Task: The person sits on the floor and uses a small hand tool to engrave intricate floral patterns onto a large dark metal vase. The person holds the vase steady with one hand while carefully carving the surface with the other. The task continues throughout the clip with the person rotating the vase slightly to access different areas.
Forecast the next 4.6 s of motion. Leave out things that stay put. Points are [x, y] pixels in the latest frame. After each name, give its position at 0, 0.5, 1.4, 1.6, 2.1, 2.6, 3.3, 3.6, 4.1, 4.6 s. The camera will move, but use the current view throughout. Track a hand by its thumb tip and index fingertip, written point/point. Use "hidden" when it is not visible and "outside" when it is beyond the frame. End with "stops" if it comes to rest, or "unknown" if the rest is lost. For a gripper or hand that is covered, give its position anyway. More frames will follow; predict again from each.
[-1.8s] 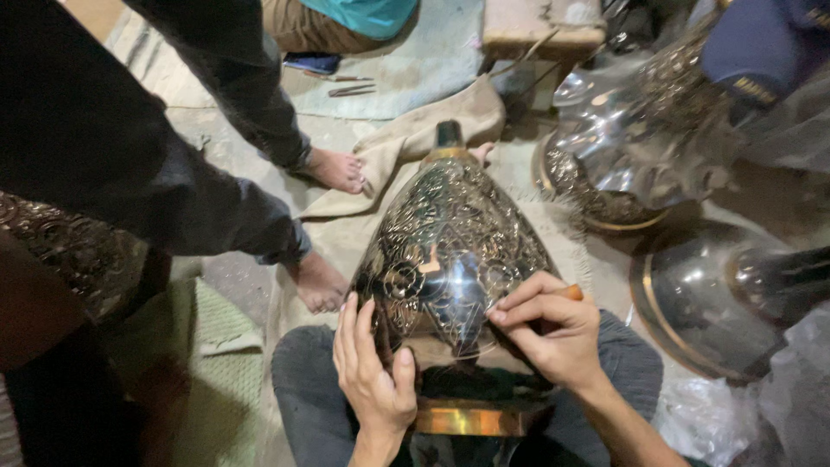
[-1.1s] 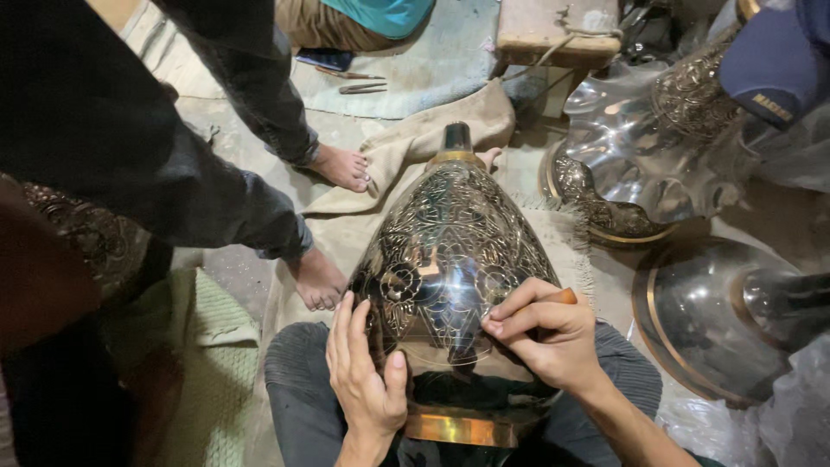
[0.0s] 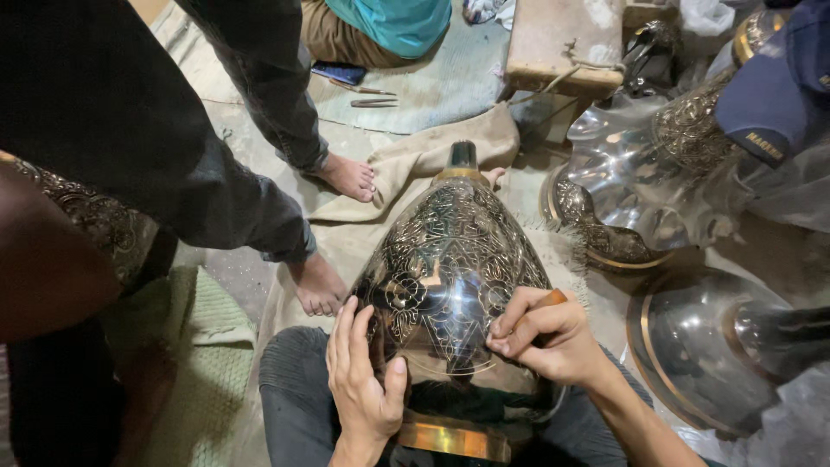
large dark engraved metal vase: [458, 315] [462, 320] [456, 323] [463, 333] [462, 322] [456, 322] stops
orange-handled engraving tool: [525, 317] [524, 315] [588, 411] [583, 437] [574, 361] [544, 351] [542, 351] stops
left hand: [400, 355]/[364, 306] [403, 357]/[368, 309] [353, 306]/[382, 311] [350, 296]/[379, 300] [361, 316]/[354, 289] [356, 318]/[351, 291] stops
right hand: [497, 347]/[508, 354] [506, 353]/[516, 358] [574, 402]/[562, 393] [582, 402]/[557, 422] [540, 365]/[557, 341] [503, 353]/[506, 345] [498, 356]/[504, 353] [498, 356]/[502, 353] [495, 359]/[499, 358] [498, 367]/[502, 368]

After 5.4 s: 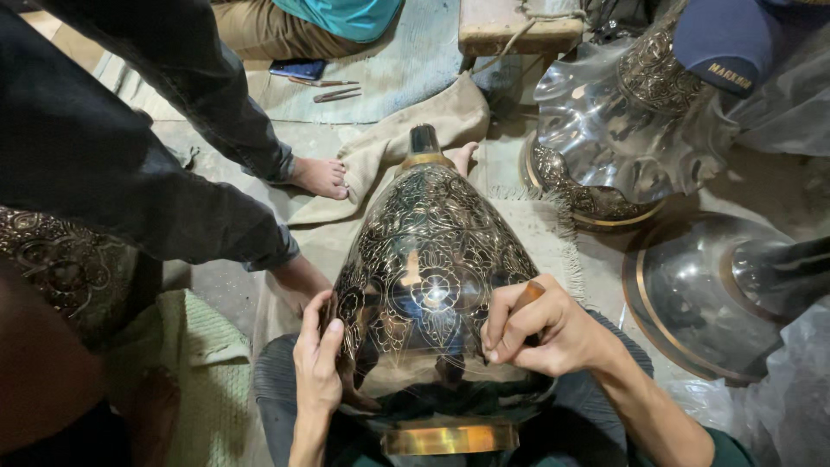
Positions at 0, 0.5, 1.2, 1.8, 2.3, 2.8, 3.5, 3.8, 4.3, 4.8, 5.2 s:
orange-handled engraving tool: [512, 315] [529, 343] [527, 355] [519, 364] [510, 365] [501, 363] [466, 348] [466, 351] [467, 356] [465, 366] [459, 375]
right hand: [502, 359]/[501, 360] [485, 338]/[490, 337] [481, 332]/[487, 334] [476, 339]/[480, 344] [466, 343]/[470, 348] [454, 346]/[459, 349] [425, 334]/[427, 333] [425, 337]/[427, 338] [427, 339]/[427, 339] [425, 349]/[424, 352] [417, 359]/[416, 365]

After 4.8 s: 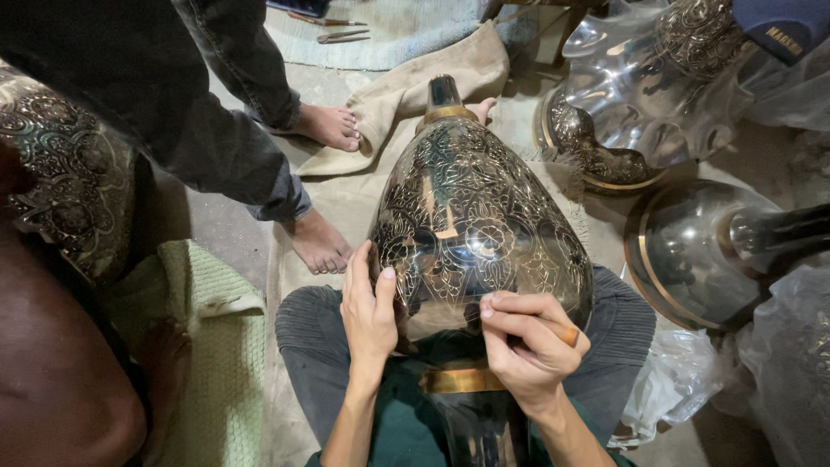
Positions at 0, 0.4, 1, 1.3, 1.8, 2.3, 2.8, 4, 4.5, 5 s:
orange-handled engraving tool: [529, 319] [523, 328] [543, 276] [524, 246] [524, 251] [520, 249] [517, 250] [578, 255] [627, 265] [609, 301]
left hand: [386, 268]/[365, 242] [385, 268]/[366, 242] [388, 268]/[369, 241] [388, 267]/[371, 242] [390, 266]/[372, 240] [390, 265]/[372, 240] [390, 267]/[371, 240] [376, 271]/[364, 244] [373, 242]/[394, 241] [379, 232]/[385, 230]
right hand: [484, 303]/[488, 306] [476, 313]/[480, 318] [501, 291]/[503, 295] [498, 273]/[499, 275] [496, 278]/[496, 282] [500, 278]/[500, 284] [499, 285]/[507, 290] [560, 273]/[571, 275] [614, 261]/[628, 263] [609, 288]/[616, 288]

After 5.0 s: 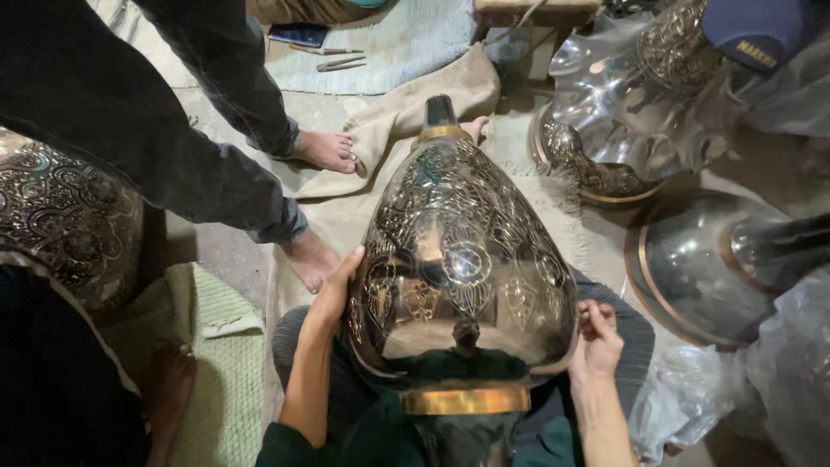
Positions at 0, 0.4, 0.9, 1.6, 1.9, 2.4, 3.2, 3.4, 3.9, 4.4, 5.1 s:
large dark engraved metal vase: [460, 276] [456, 271] [453, 273] [451, 273] [447, 274] [453, 270] [450, 274] [452, 273] [451, 270] [447, 269] [443, 269]
orange-handled engraving tool: [594, 318] [557, 295] [537, 290] [536, 294] [533, 295] [542, 289] [537, 284] [536, 283] [533, 282] stops
left hand: [357, 249]/[368, 246] [376, 279]/[353, 252] [372, 282]/[350, 252] [366, 281]/[346, 252] [370, 289]/[351, 255] [452, 382]/[384, 320] [385, 326]/[350, 281] [386, 325]/[350, 280] [384, 324]/[347, 280] [382, 327]/[346, 282] [380, 328]/[343, 286]
right hand: [594, 304]/[601, 304] [524, 303]/[533, 308] [497, 299]/[504, 297] [492, 299]/[498, 300] [491, 301]/[498, 301] [501, 289]/[510, 293] [496, 291]/[503, 291] [495, 290]/[501, 292] [490, 289]/[497, 291] [491, 294]/[498, 296] [486, 295]/[496, 297]

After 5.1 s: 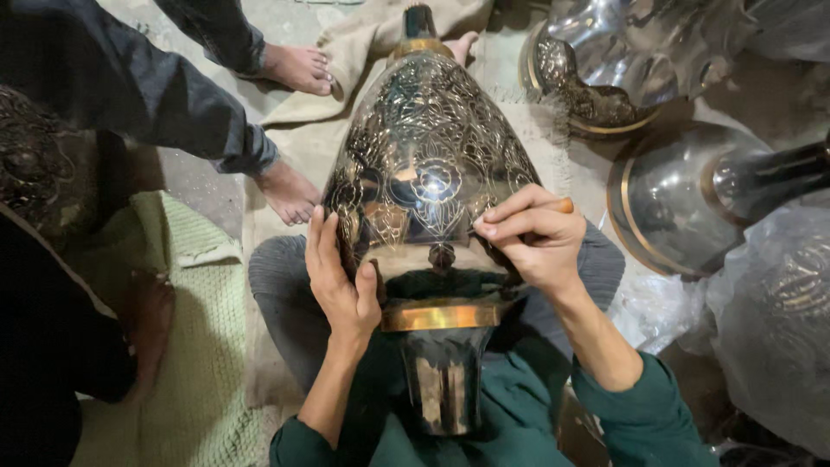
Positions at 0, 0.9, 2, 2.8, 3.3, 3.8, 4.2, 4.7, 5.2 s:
orange-handled engraving tool: [524, 215] [523, 212] [524, 213] [531, 248] [512, 251] [511, 253] [508, 254] [505, 260] [502, 261]
right hand: [478, 225]/[489, 227] [485, 238]/[495, 242] [495, 247]/[505, 250] [486, 237]/[495, 243] [469, 227]/[475, 236] [471, 226]/[475, 234] [469, 229]/[473, 237] [465, 230]/[469, 238] [459, 233]/[463, 241]

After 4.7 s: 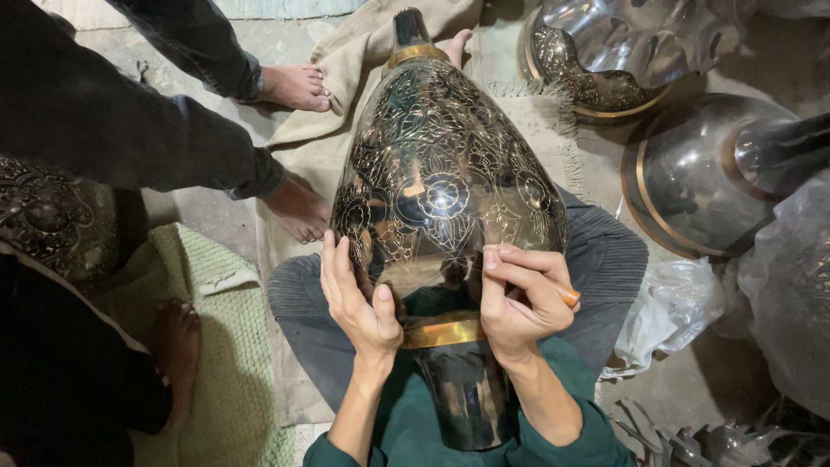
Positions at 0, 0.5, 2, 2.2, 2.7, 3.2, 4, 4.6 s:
orange-handled engraving tool: [530, 276] [527, 278] [591, 249] [585, 233] [603, 251] [561, 253] stops
left hand: [383, 281]/[340, 237] [383, 280]/[340, 235] [309, 262]/[323, 229] [330, 235]/[350, 222] [329, 235]/[354, 225] [352, 252]/[335, 220] stops
right hand: [485, 248]/[491, 257] [480, 252]/[485, 262] [557, 240]/[570, 250] [556, 224]/[570, 231] [595, 239]/[607, 243] [517, 241]/[526, 248] stops

